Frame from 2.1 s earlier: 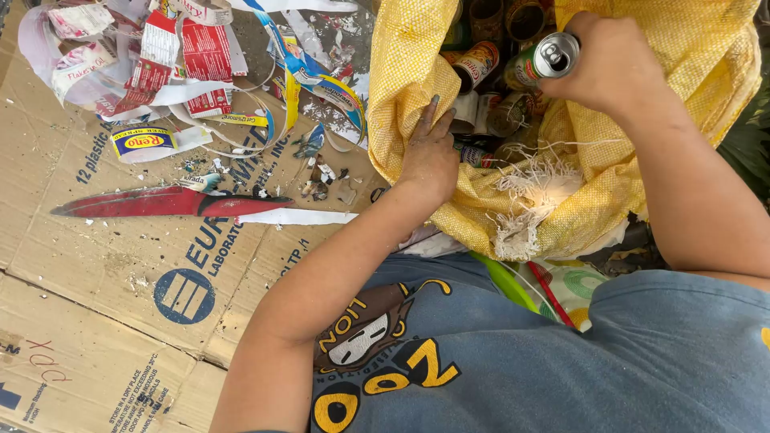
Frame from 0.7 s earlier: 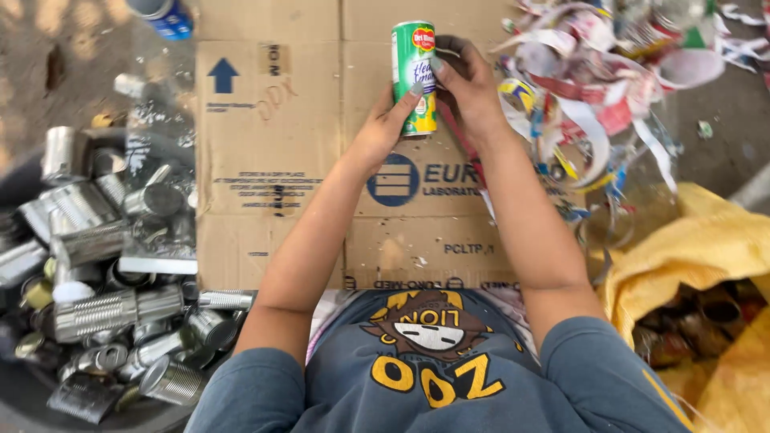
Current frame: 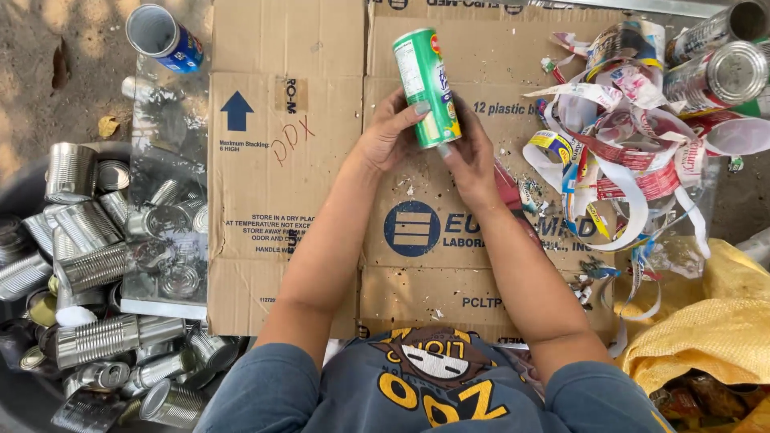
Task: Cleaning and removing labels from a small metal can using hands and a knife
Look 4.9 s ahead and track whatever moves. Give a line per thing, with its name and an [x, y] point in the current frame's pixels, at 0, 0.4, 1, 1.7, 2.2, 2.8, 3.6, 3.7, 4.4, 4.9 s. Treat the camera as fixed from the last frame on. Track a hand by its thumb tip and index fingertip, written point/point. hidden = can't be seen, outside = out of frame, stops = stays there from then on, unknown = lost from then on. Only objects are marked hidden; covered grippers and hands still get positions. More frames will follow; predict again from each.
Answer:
green drink can: [427, 89] [425, 98] [359, 82] [312, 82] [306, 88] [316, 84] [309, 76] [308, 77] [305, 75] [349, 81]
red kitchen knife: [509, 192] [509, 192] [469, 139] [579, 163] [552, 195] [445, 150] [499, 150] [493, 131] [472, 121] [550, 142]
yellow and white Reno label: [549, 153] [549, 153] [549, 153] [588, 113] [537, 114] [380, 132] hidden hidden hidden hidden
pile of torn paper labels: [620, 156] [620, 156] [620, 156] [648, 134] [612, 118] [612, 118] [612, 118] [612, 118] [612, 118] [609, 83]
left hand: [430, 111]/[428, 84] [419, 103]/[429, 70] [336, 79]/[355, 50] [274, 79]/[294, 60] [267, 91]/[285, 66] [291, 81]/[307, 54] [285, 74]/[304, 48] [285, 76]/[303, 51] [280, 74]/[305, 48] [333, 81]/[341, 56]
right hand: [437, 148]/[456, 98] [458, 137]/[451, 100] [514, 196]/[516, 153] [594, 214]/[604, 187] [585, 250]/[593, 225] [485, 189]/[491, 173] [540, 198]/[543, 169] [530, 184]/[539, 163] [507, 163]/[514, 148] [565, 204]/[581, 184]

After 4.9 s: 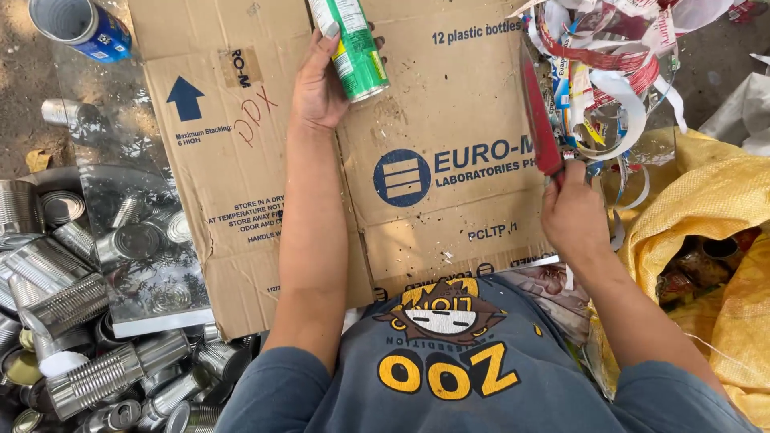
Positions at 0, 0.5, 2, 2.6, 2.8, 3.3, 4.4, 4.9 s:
green drink can: [350, 43] [344, 45] [403, 75] [401, 81] [405, 85] [404, 98] stops
red kitchen knife: [543, 126] [497, 215] [549, 94] stops
left hand: [335, 39]/[344, 15] [317, 30]/[336, 21] [401, 75]/[393, 40] [406, 83]/[404, 54] [416, 91]/[406, 57] [422, 103]/[408, 68] [419, 94]/[410, 68] [420, 92]/[410, 66]
right hand: [553, 187]/[569, 170] [539, 259]/[538, 244] [466, 96]/[472, 58] [425, 70]/[417, 56] [427, 69]/[418, 63] [432, 82]/[424, 86] stops

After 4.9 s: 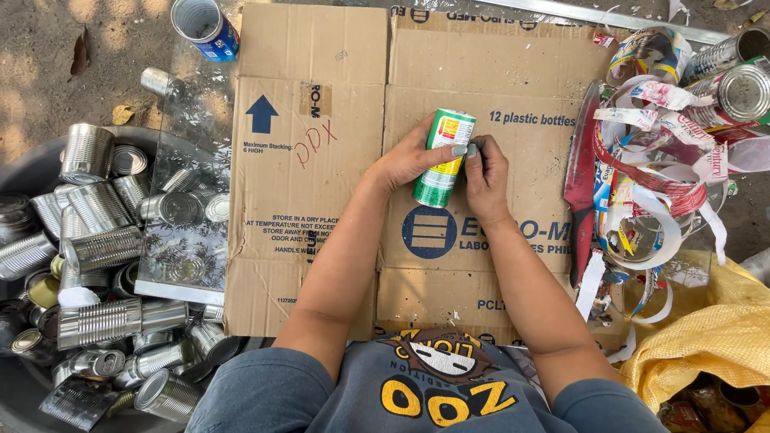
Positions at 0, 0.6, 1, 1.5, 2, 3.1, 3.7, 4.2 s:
left hand: [459, 158]/[456, 132] [456, 148]/[458, 138] [452, 142]/[458, 140] [456, 148]/[458, 137] [454, 147]/[459, 140] [457, 149]/[458, 145] [457, 149]/[459, 148] [446, 135]/[456, 140]
right hand: [474, 149]/[463, 155] [473, 157]/[469, 161] [478, 146]/[464, 157] [477, 150]/[468, 153] [478, 152]/[469, 160] [487, 144]/[472, 157] [485, 140]/[472, 155] [498, 139]/[480, 158]

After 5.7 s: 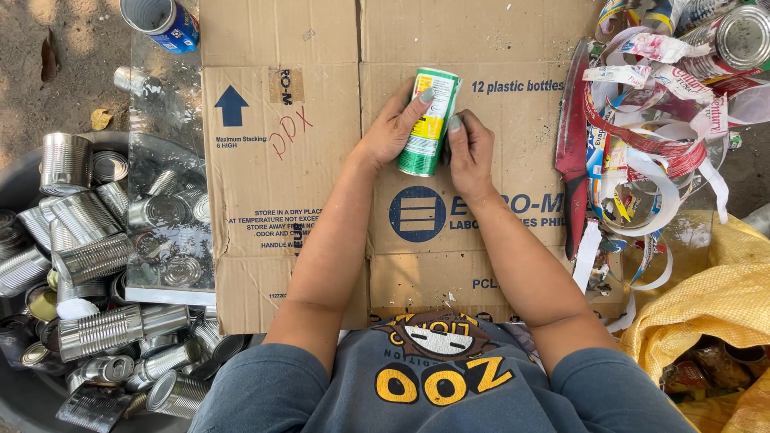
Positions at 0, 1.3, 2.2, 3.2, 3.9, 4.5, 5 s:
green drink can: [428, 123] [426, 113] [421, 108] [418, 97] stops
left hand: [427, 99]/[429, 83] [419, 88]/[425, 87] [417, 82]/[421, 80] [408, 77]/[408, 66] [407, 76]/[417, 75] [411, 75]/[423, 75] [406, 71]/[425, 75]

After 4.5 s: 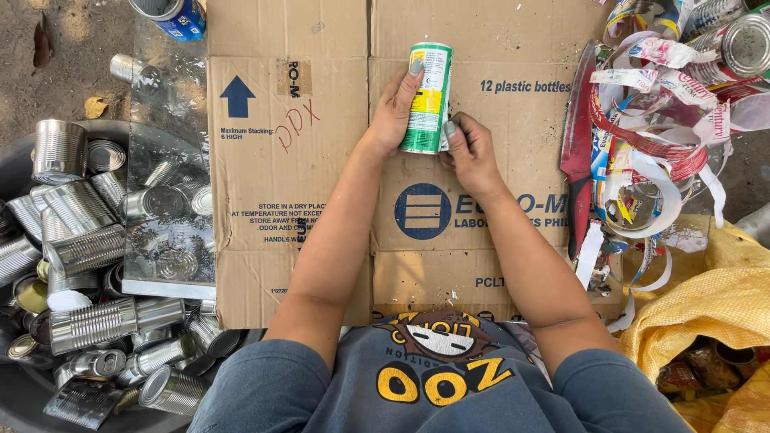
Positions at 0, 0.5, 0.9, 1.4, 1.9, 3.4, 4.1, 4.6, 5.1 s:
left hand: [416, 73]/[428, 73] [412, 68]/[429, 74] [421, 75]/[435, 76] [431, 91]/[436, 73] [423, 89]/[435, 82] [437, 97]/[439, 74] [422, 79]/[434, 83] [428, 84]/[437, 83] [428, 88]/[439, 91]
right hand: [446, 128]/[445, 137] [448, 126]/[446, 139] [449, 128]/[447, 142] [464, 124]/[456, 114] [435, 144]/[444, 126] [455, 126]/[450, 127] [439, 133]/[447, 118] [440, 133]/[447, 126] [438, 137]/[445, 127]

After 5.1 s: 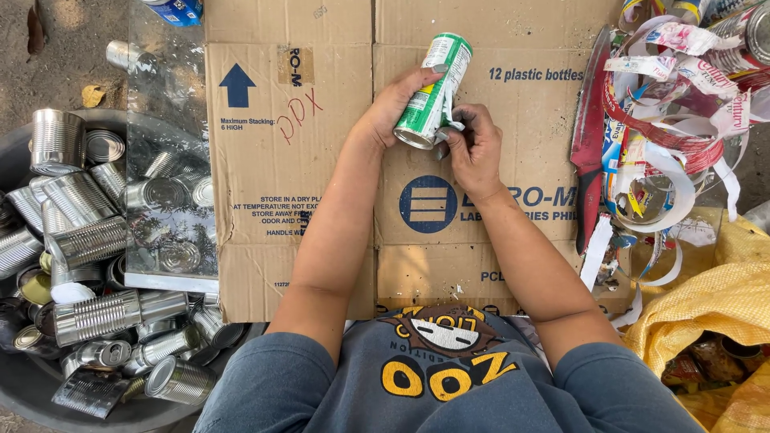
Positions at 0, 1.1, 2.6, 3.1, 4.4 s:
green drink can: [433, 91] [432, 83] [452, 69] [455, 72] [457, 77]
left hand: [433, 77]/[444, 80] [426, 67]/[438, 73] [456, 84]/[449, 53] [452, 76]/[452, 57] [456, 76]/[453, 57]
right hand: [442, 128]/[450, 118] [446, 120]/[451, 109] [469, 102]/[470, 102] [455, 112]/[477, 86] [465, 107]/[469, 101]

